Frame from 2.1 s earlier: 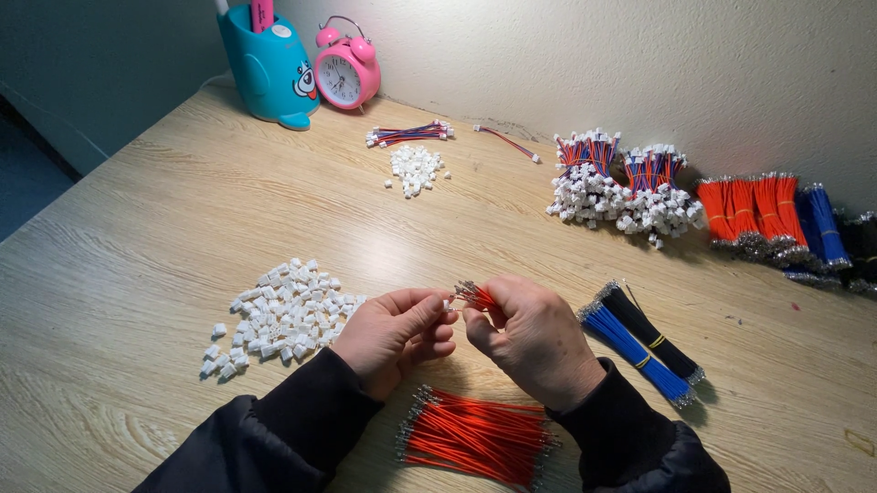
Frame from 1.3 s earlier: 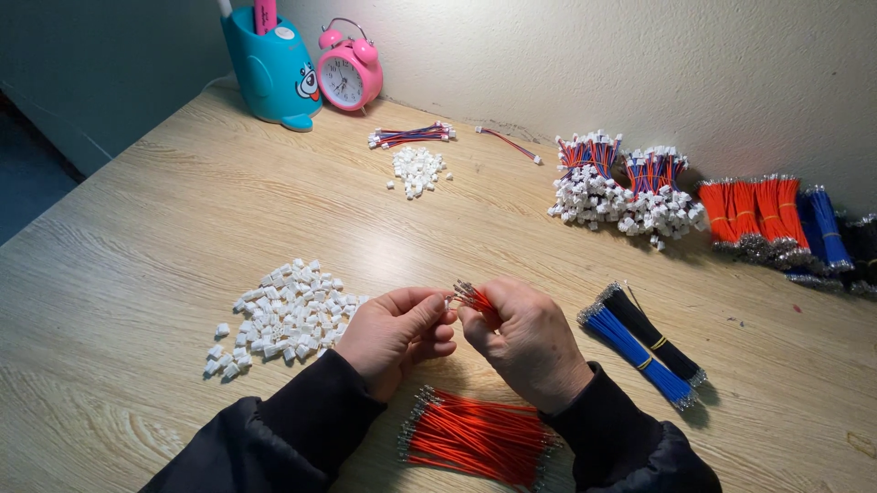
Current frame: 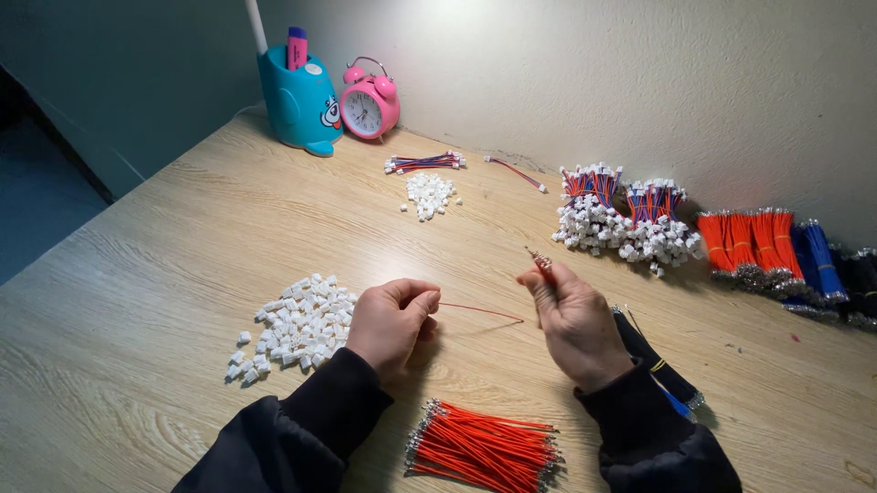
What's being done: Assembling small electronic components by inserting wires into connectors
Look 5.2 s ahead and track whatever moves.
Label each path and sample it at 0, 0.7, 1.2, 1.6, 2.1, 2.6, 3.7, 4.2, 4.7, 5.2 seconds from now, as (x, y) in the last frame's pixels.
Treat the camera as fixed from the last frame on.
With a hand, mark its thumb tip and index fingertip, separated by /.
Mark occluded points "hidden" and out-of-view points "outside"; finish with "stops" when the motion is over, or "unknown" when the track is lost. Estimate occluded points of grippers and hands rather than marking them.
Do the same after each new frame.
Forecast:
small bunch of red wires: (544, 268) (487, 316) (479, 330) (468, 340) (465, 343) (464, 355) (378, 312) (440, 354) (456, 317) (466, 293)
red wire: (480, 310) (462, 315) stops
left hand: (439, 292)/(439, 291) (455, 315)/(453, 324) (352, 319)/(352, 313) (434, 358)/(431, 364) (440, 354)/(444, 357) (451, 362)/(462, 348) (345, 288)/(348, 290) (425, 342)/(434, 338) (426, 349)/(443, 288) (379, 325)/(377, 298)
right hand: (531, 276)/(522, 292) (470, 323)/(467, 337) (457, 346)/(467, 363) (445, 358)/(450, 373) (459, 355)/(456, 363) (447, 374)/(457, 389) (431, 426)/(449, 407) (422, 378)/(403, 350) (431, 359)/(453, 386) (455, 304)/(461, 302)

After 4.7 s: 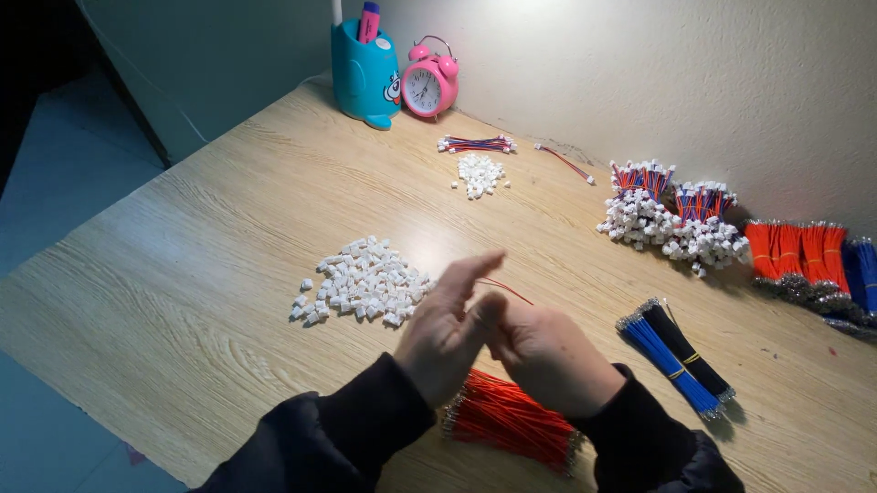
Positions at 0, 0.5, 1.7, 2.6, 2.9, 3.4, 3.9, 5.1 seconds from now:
small bunch of red wires: (503, 287) (510, 268) (516, 272) (515, 278) (511, 278) (505, 268) (536, 250) (514, 271)
left hand: (495, 299)/(502, 254) (429, 287)/(428, 262) (485, 282)/(490, 277) (478, 279)/(479, 274) (480, 280)/(481, 276) (479, 276)/(484, 270) (459, 314)/(448, 307) (473, 276)/(479, 272)
right hand: (481, 320)/(497, 348) (499, 277)/(504, 277) (498, 280)/(507, 295) (498, 286)/(503, 296) (497, 284)/(508, 297) (490, 276)/(498, 289) (526, 249)/(518, 253) (491, 280)/(488, 284)

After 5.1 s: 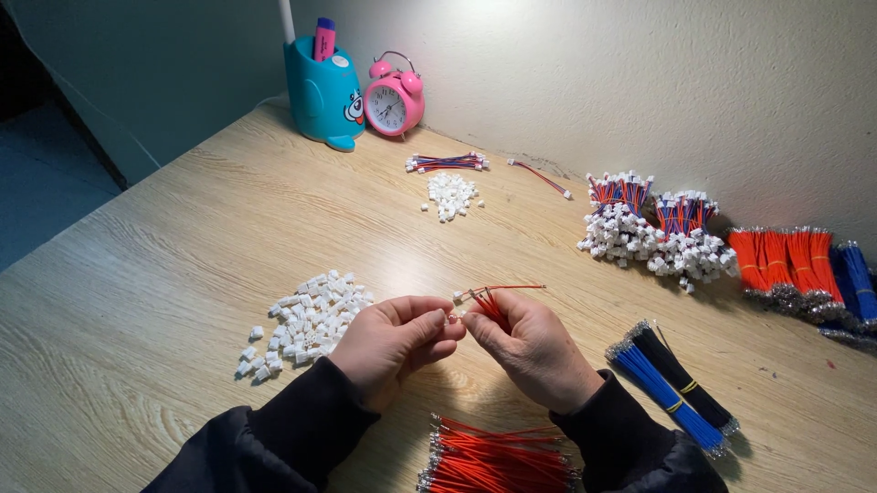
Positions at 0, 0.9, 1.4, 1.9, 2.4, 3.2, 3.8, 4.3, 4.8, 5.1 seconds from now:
small bunch of red wires: (489, 307) (492, 312) (487, 315) (476, 320) (501, 291) (478, 313) (477, 310) (487, 308) (482, 311) (475, 313)
white connector: (452, 316) (444, 312) (445, 319) (451, 317) (472, 291) stops
left hand: (445, 315)/(452, 309) (436, 297)/(441, 315) (440, 300)/(443, 319) (449, 308)/(448, 327) (396, 282)/(395, 265) (422, 309)/(424, 302) (447, 319)/(449, 320) (442, 316)/(450, 301) (441, 315)/(447, 307) (443, 313)/(445, 307)
right hand: (465, 319)/(462, 323) (467, 320)/(468, 327) (464, 324)/(465, 332) (460, 329)/(464, 339) (497, 295)/(494, 305) (459, 325)/(474, 337) (456, 324)/(457, 328) (463, 318)/(469, 327) (466, 323)/(473, 334) (465, 323)/(477, 333)

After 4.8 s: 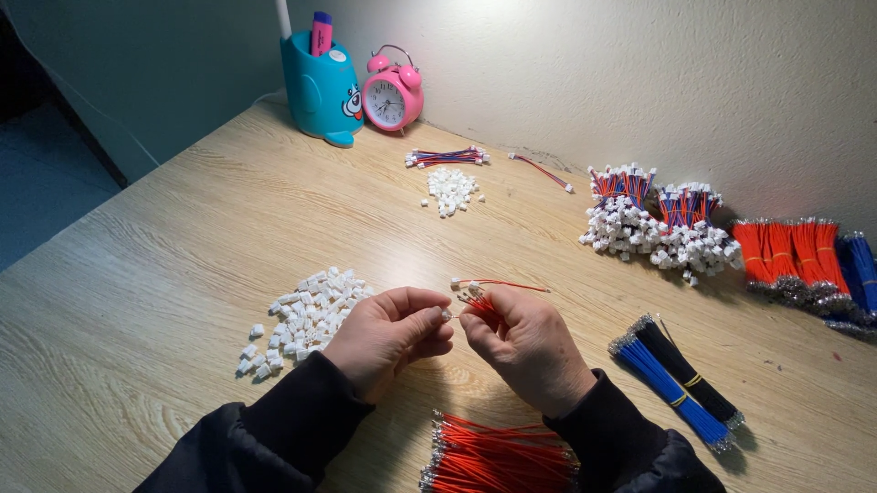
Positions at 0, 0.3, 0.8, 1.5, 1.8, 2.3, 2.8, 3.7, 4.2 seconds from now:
small bunch of red wires: (482, 307) (475, 309) (472, 313) (505, 279) (486, 298) (489, 297) (487, 300) (473, 313) (487, 303)
white connector: (445, 312) (446, 309) (449, 312) (471, 291) stops
left hand: (441, 312)/(447, 304) (443, 309)/(446, 304) (448, 311)/(451, 306) (387, 365)/(389, 344) (392, 364)/(385, 355) (389, 355)/(380, 347) (399, 344)/(385, 329) (447, 314)/(449, 312) (436, 301)/(445, 296)
right hand: (466, 319)/(474, 330) (465, 319)/(478, 329) (456, 320)/(472, 333) (494, 281)/(484, 275) (478, 306)/(479, 311) (478, 301)/(479, 313) (472, 304)/(481, 321) (457, 324)/(479, 344) (464, 313)/(475, 327)

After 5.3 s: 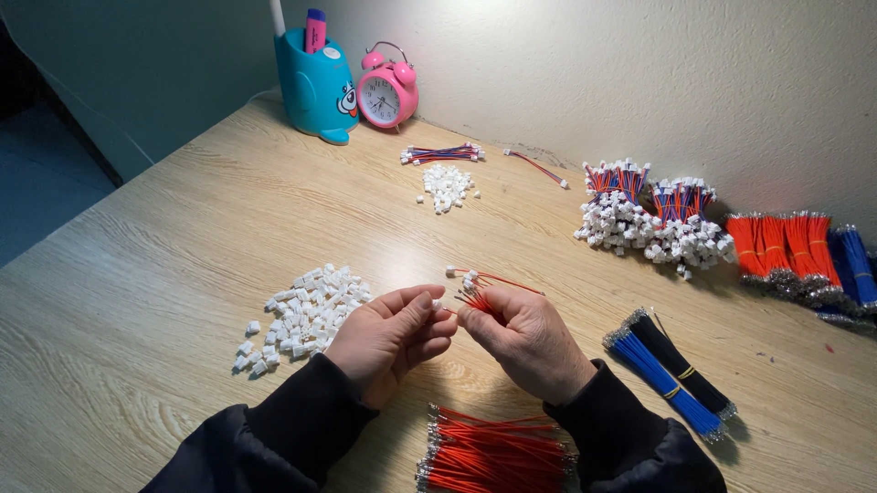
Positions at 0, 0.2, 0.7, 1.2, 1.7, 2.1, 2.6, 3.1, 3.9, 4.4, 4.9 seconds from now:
small bunch of red wires: (477, 301) (477, 303) (478, 305) (477, 298) (512, 269) (472, 307) (476, 299) (478, 302) (476, 300) (469, 306) (495, 282)
white connector: (436, 304) (437, 305) (445, 310) (450, 300) (455, 300) hidden hidden hidden hidden hidden hidden
left hand: (429, 298)/(440, 292) (430, 299)/(440, 295) (438, 306)/(444, 299) (441, 298)/(449, 288) (392, 309)/(383, 293) (393, 308)/(391, 307) (448, 317)/(452, 303) (446, 313)/(449, 311) (441, 313)/(436, 287) (449, 317)/(439, 295) (380, 288)/(391, 270)
right hand: (462, 310)/(476, 336) (461, 313)/(487, 338) (463, 314)/(496, 336) (460, 309)/(478, 331) (503, 269)/(491, 263) (467, 317)/(468, 325) (466, 308)/(465, 318) (457, 318)/(459, 320) (461, 312)/(474, 331) (452, 314)/(482, 334) (486, 283)/(478, 295)

